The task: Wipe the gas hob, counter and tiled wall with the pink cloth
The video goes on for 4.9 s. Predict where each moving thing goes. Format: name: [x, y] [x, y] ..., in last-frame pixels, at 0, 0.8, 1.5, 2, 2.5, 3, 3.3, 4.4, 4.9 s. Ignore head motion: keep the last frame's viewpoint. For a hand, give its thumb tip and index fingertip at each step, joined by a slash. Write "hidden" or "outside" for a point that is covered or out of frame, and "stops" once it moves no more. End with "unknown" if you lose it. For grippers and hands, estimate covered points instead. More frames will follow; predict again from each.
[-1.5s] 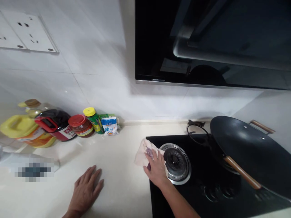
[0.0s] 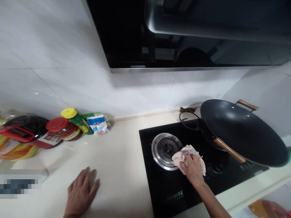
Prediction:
pink cloth: [188, 158] [166, 128] [148, 135] [146, 167] [172, 176] [185, 151] [171, 131] [151, 133] [153, 125]
right hand: [183, 162]/[185, 158] [170, 133]/[167, 132] [157, 141]/[153, 140] [158, 171]/[151, 167] [182, 188]/[178, 177] [191, 151]/[185, 146] [172, 132]/[169, 130] [154, 132]/[154, 129] [145, 125]/[153, 120]

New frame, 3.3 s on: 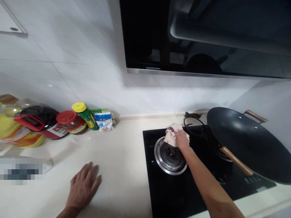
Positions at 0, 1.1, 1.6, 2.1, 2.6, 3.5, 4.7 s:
pink cloth: [175, 134] [155, 134] [157, 126] [128, 130] [124, 177] [134, 151] [159, 128]
right hand: [176, 135]/[173, 133] [157, 133]/[158, 130] [148, 125]/[157, 121] [120, 136]/[121, 128] [117, 208]/[114, 194] [133, 160]/[129, 154] [157, 130]/[158, 125]

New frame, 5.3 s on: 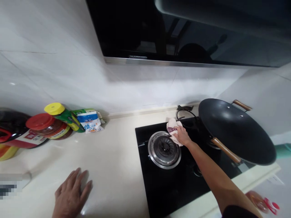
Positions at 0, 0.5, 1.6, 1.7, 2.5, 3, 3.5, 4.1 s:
pink cloth: [175, 130] [186, 143] outside outside [181, 150] [164, 182] [142, 156] [147, 137]
right hand: [175, 134]/[174, 128] [182, 145]/[186, 140] unknown

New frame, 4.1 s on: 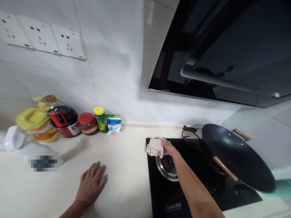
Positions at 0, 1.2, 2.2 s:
pink cloth: [156, 147] [179, 149] [175, 186]
right hand: [163, 139]/[166, 141] [176, 148]/[180, 145] [172, 185]/[177, 177]

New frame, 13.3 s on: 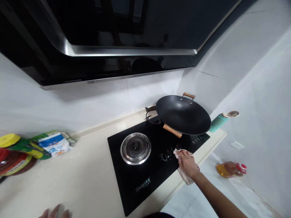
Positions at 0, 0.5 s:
pink cloth: [184, 163] [154, 166]
right hand: [180, 159]/[175, 153] [152, 155]/[147, 150]

